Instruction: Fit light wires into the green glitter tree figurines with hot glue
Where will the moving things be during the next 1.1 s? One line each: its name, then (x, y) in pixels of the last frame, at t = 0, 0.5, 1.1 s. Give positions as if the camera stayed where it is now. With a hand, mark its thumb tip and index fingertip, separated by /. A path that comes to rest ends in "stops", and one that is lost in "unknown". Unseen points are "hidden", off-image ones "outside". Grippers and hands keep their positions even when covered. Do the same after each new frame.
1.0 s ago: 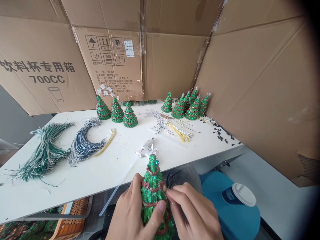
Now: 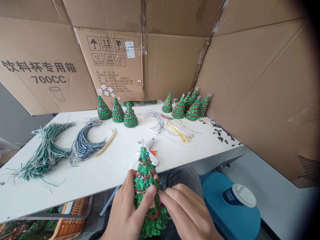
green glitter tree figurine: (147, 191) (150, 192) (144, 183)
left hand: (149, 182)/(142, 175) (149, 181)/(136, 169) (136, 166)/(143, 165)
right hand: (169, 201)/(156, 195) (168, 198)/(159, 197) (176, 191)/(166, 191)

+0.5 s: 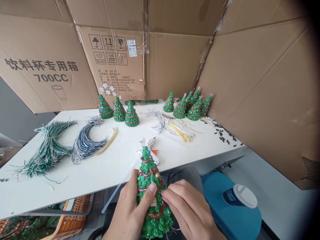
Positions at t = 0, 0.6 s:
green glitter tree figurine: (151, 191) (146, 182)
left hand: (150, 180)/(138, 168) (137, 165)/(145, 164)
right hand: (170, 197)/(160, 197) (178, 190)/(168, 190)

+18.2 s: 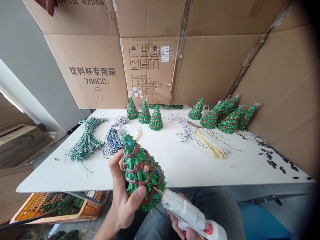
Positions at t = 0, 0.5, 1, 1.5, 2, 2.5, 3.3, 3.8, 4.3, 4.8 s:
green glitter tree figurine: (141, 171) (140, 172) (139, 169) (141, 167) (143, 167) (144, 165) (143, 167) stops
left hand: (142, 180)/(125, 152) (143, 182)/(124, 153) (145, 181)/(129, 151) (146, 178)/(132, 148) (144, 170)/(135, 145) (142, 165)/(134, 144) (140, 167)/(131, 144) (145, 175)/(132, 146) (147, 175)/(134, 147) (147, 173)/(135, 146)

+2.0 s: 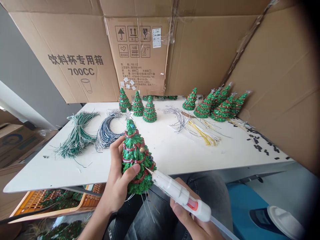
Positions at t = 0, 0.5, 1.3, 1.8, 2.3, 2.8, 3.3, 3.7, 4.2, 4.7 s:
green glitter tree figurine: (135, 159) (136, 157) (135, 158) (136, 159) (135, 159) (136, 160) (135, 160) (130, 160) (147, 169) (159, 176)
white hot glue gun: (178, 193) (182, 196) (185, 196) (182, 198) (181, 197) (181, 198) (184, 204) (182, 161) (168, 157) (176, 157)
left hand: (136, 161)/(126, 137) (134, 156)/(126, 137) (132, 159)/(122, 137) (136, 165)/(123, 138) (139, 165)/(124, 139) (139, 164)/(125, 138) (132, 154)/(124, 137) (121, 151)/(123, 139) (141, 164)/(137, 140) (159, 173)/(149, 147)
right hand: (174, 198)/(167, 206) (176, 199)/(172, 209) (182, 203)/(169, 195) (179, 204)/(171, 212) (176, 202)/(170, 210) (177, 203)/(169, 210) (173, 201)/(169, 202) (182, 166)/(180, 156) (175, 164)/(172, 151) (189, 188)/(179, 179)

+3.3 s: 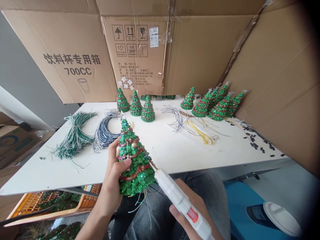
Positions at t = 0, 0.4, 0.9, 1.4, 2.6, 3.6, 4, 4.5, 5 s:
green glitter tree figurine: (133, 160) (128, 160) (145, 169) (157, 175) (162, 180) (169, 185) stops
white hot glue gun: (181, 203) (180, 160) (166, 156) (175, 160) stops
left hand: (130, 154)/(122, 137) (118, 151)/(121, 139) (139, 163)/(135, 140) (156, 172)/(147, 146) (162, 176)/(150, 150) (173, 186)/(162, 158) (173, 183)/(162, 157) (169, 179)/(160, 155) (173, 181)/(160, 156)
right hand: (171, 200)/(167, 201) (180, 165)/(178, 155) (173, 163)/(170, 150) (186, 187)/(177, 178) (184, 210)/(173, 193) (187, 196)/(183, 199) (187, 196)/(184, 202) (190, 195)/(186, 203) (182, 193)/(180, 203)

